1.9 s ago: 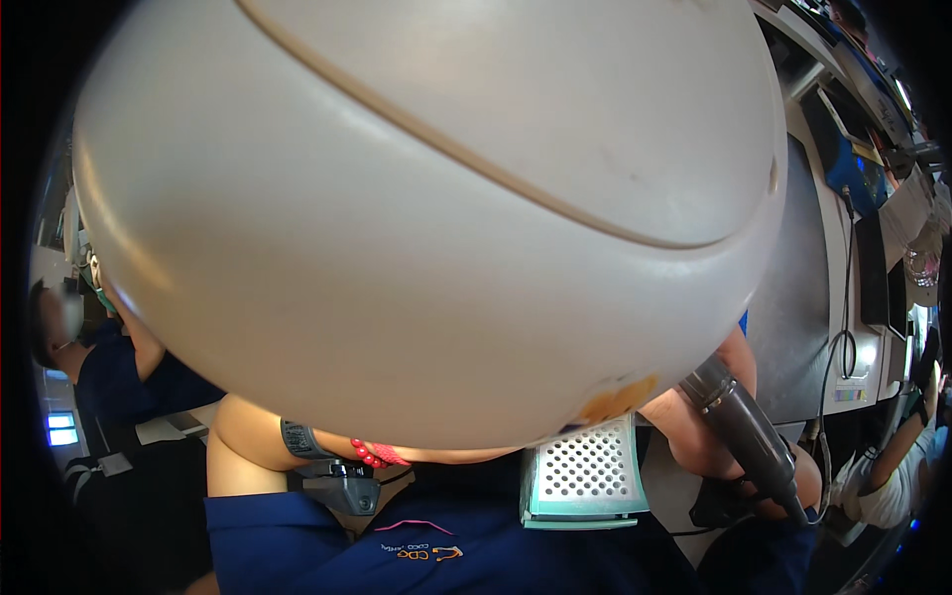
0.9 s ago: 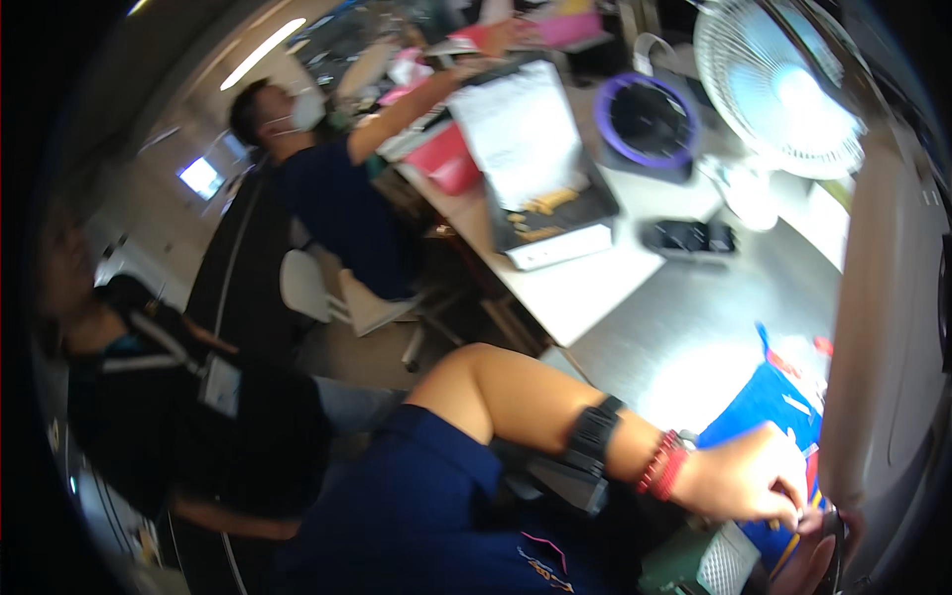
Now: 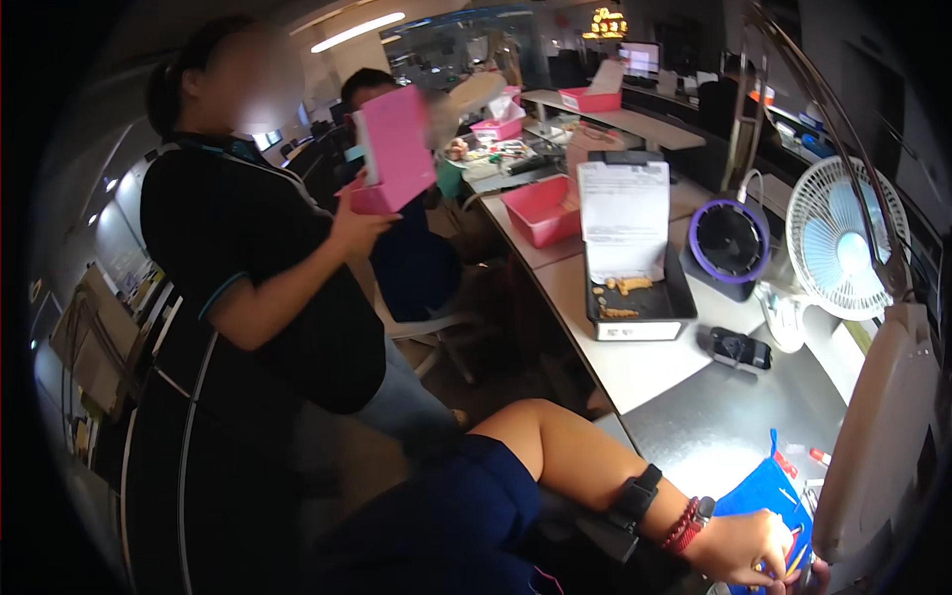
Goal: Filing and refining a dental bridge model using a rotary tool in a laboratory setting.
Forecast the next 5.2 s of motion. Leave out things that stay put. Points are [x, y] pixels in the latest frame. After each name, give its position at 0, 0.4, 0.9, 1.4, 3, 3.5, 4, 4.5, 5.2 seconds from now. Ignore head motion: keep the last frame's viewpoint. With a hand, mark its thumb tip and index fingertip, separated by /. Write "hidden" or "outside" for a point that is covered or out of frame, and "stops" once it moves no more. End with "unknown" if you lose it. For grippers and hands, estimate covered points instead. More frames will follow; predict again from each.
black rotary handpiece: outside outside outside outside [865, 536] [860, 544] [855, 553] [850, 562] [850, 562]
left hand: [769, 590]/[773, 584] [766, 570]/[769, 559] [750, 572]/[750, 565] [748, 564]/[766, 554] [752, 503]/[743, 517] [805, 494]/[803, 491] [813, 528]/[814, 517] [758, 586]/[760, 588] [722, 559]/[746, 546]
right hand: outside/[760, 588] outside/[797, 574] outside/[787, 587] outside/[784, 589] [833, 539]/[839, 543] [816, 563]/[819, 554] unknown

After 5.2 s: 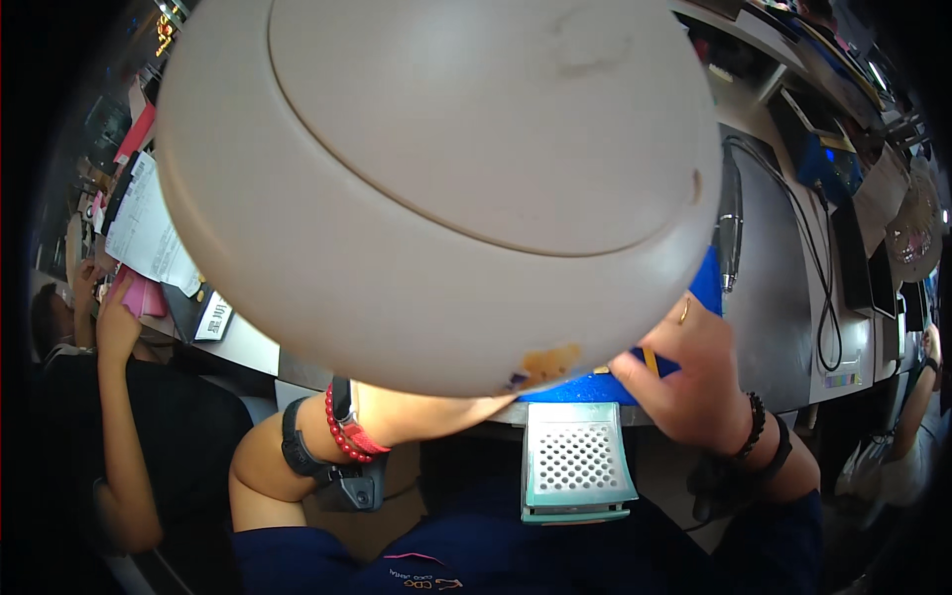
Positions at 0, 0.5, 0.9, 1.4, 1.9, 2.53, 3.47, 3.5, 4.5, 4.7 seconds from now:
yellow dental model: [576, 353] [576, 353] [576, 353] [576, 353] [563, 360] [543, 373] [575, 339] [573, 336] [786, 231] [890, 252]
left hand: [531, 375]/[540, 342] [510, 395]/[533, 371] [521, 377]/[537, 351] [489, 296]/[510, 264] [503, 306]/[501, 294] [517, 332]/[525, 326] [569, 330]/[574, 318] [568, 328]/[573, 316] [481, 285]/[476, 286] [498, 302]/[498, 283]
right hand: [612, 348]/[611, 332] [582, 378]/[580, 360] [585, 382]/[575, 361] [673, 272]/[682, 244] [595, 370]/[583, 352] [578, 380]/[563, 365] [603, 348]/[592, 333] [604, 346]/[592, 331] [793, 260]/[796, 238] [886, 265]/[892, 252]

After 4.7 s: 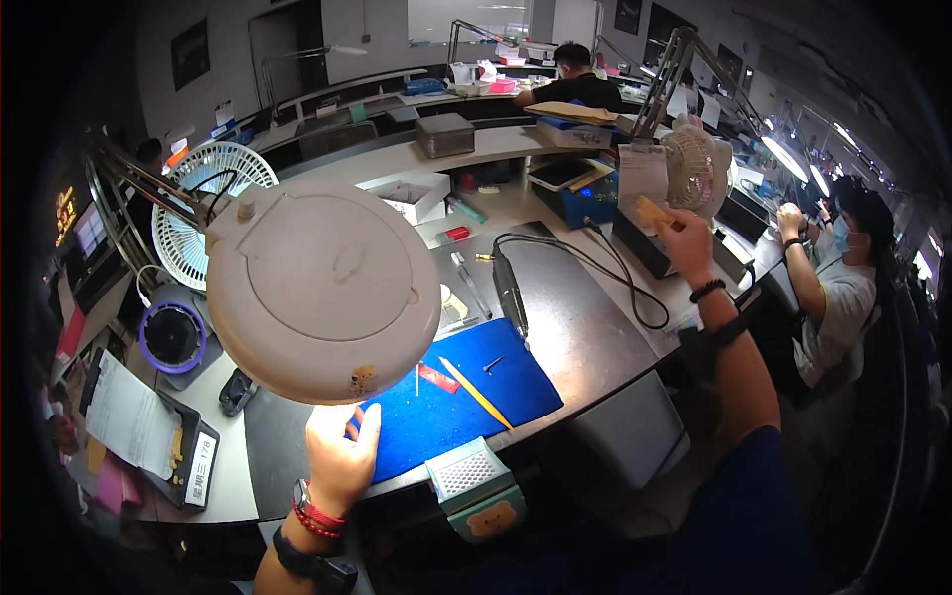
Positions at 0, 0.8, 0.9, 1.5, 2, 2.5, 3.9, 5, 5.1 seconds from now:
black tray with paper form: [178, 452] [178, 452] [178, 452] [212, 476] [301, 495] [300, 488] [323, 495] stops
yellow dental model with teeth: [170, 504] [170, 504] [170, 504] [170, 504] [311, 551] hidden hidden hidden hidden
small yellow tooth die: hidden hidden hidden [273, 506] [273, 506] [273, 506] hidden [293, 488] [292, 495]
left hand: [374, 411]/[371, 401] [276, 433]/[266, 425] [223, 464]/[203, 454] [255, 534]/[240, 544] [344, 569]/[329, 571] stops
right hand: [657, 225]/[658, 212] [666, 222]/[670, 218] [671, 225]/[673, 218] [509, 382]/[498, 378] [330, 537]/[302, 524] [326, 541]/[318, 528] [299, 503]/[293, 497] [320, 476]/[314, 470] [319, 481]/[312, 475]

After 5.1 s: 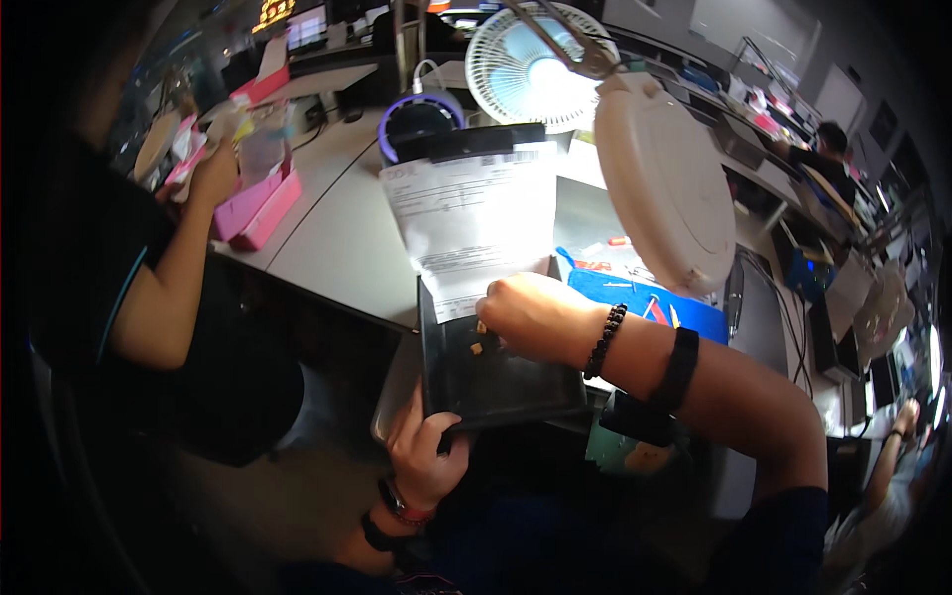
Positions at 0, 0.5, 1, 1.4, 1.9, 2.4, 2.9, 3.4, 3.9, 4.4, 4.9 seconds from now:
black tray with paper form: [498, 351] [415, 266] [420, 255] [377, 236] [726, 231] [830, 313] [828, 339] [836, 343] stops
curved yellow dental model: hidden [703, 324] [655, 340] stops
small yellow tooth die: [482, 327] hidden hidden hidden [707, 367] [707, 367] [707, 367] [686, 359] [666, 351] [675, 334] hidden
left hand: [457, 426]/[453, 418] [400, 327]/[378, 318] [402, 312]/[382, 284] [340, 305]/[314, 289] [704, 290]/[708, 257] [720, 378]/[745, 355] [618, 313]/[626, 304] [631, 323]/[635, 312] [598, 346]/[611, 330] [605, 331]/[627, 318] [621, 353]/[628, 331]
right hand: [513, 333]/[509, 323] [708, 343]/[718, 340] [663, 352]/[668, 348] [672, 351]/[685, 324] [810, 357]/[886, 313] [840, 356]/[853, 355] [834, 371]/[849, 367] [704, 341]/[705, 334] [668, 368]/[670, 360] [673, 353]/[677, 347] [667, 343]/[671, 334]

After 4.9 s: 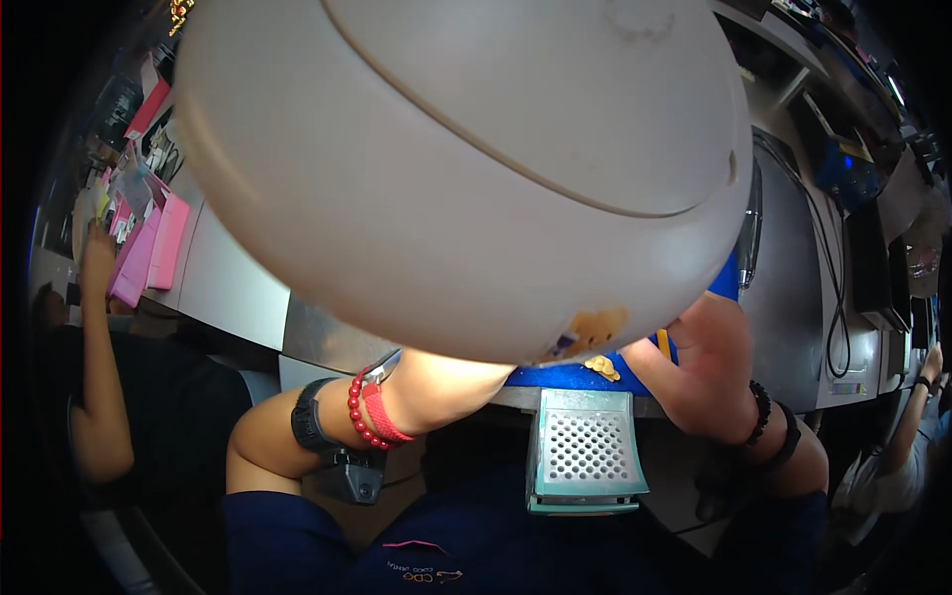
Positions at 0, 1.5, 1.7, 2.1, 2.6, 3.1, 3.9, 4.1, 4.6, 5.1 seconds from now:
black rotary handpiece: [751, 216] [751, 216] [751, 216] [751, 216] [739, 205] [820, 292] [709, 372] [715, 369] [716, 385] [764, 369]
left hand: [544, 343]/[554, 304] [553, 374]/[569, 358] [553, 373]/[569, 358] [559, 375]/[576, 362] [560, 330]/[580, 291] [552, 349]/[591, 300] [587, 386]/[616, 346] [585, 368]/[614, 336] [598, 387]/[624, 346] [562, 368]/[579, 326]
right hand: [617, 332]/[621, 318] [627, 396]/[625, 367] [629, 394]/[644, 388] [625, 399]/[618, 369] [728, 207]/[755, 223] [750, 227]/[749, 186] [597, 390]/[613, 308] [605, 386]/[629, 290] [594, 390]/[636, 297] [705, 342]/[681, 278]

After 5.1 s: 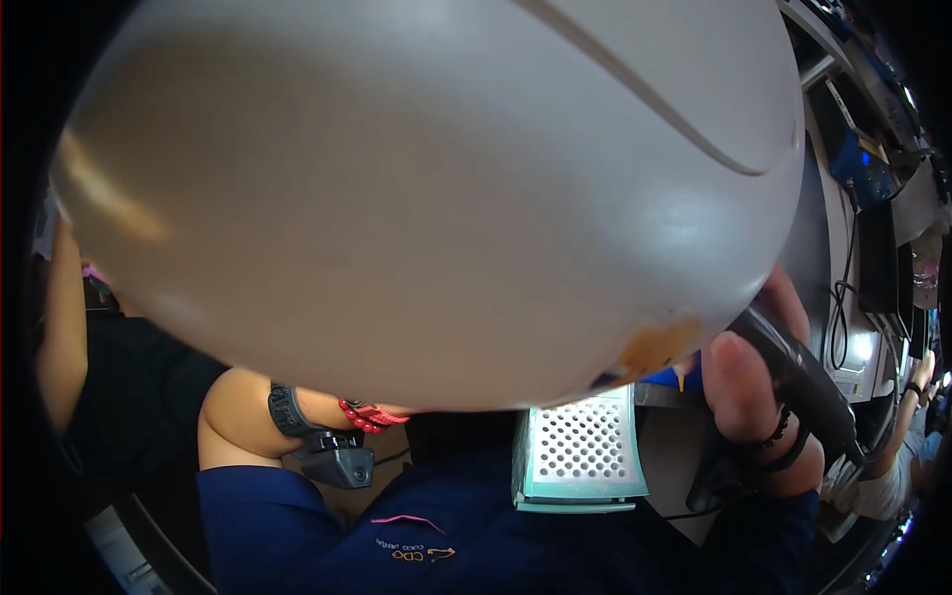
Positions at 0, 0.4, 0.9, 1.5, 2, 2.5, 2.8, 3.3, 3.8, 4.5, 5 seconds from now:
black rotary handpiece: [794, 378] [769, 397] [762, 387] [882, 261] [854, 233] [802, 371] [795, 420] [755, 398] [740, 402] [738, 400] [739, 388]
small yellow tooth die: hidden hidden hidden hidden hidden [567, 291] [574, 321] [585, 329] [592, 343] stops
left hand: [562, 346]/[584, 301] [561, 348]/[582, 306] [562, 356]/[587, 314] [604, 335]/[587, 313] [615, 326]/[585, 304] [587, 317]/[565, 299] [598, 340]/[549, 337] [588, 334]/[576, 309] [583, 351]/[574, 311] [583, 354]/[571, 312] [591, 349]/[573, 310]
right hand: [736, 341]/[708, 258] [713, 391]/[685, 327] [686, 378]/[673, 334] [793, 139]/[782, 107] [805, 138]/[787, 117] [699, 294]/[681, 236] [681, 383]/[653, 327] [700, 397]/[678, 339] [676, 407]/[665, 344] [677, 405]/[662, 346] [683, 389]/[667, 334]

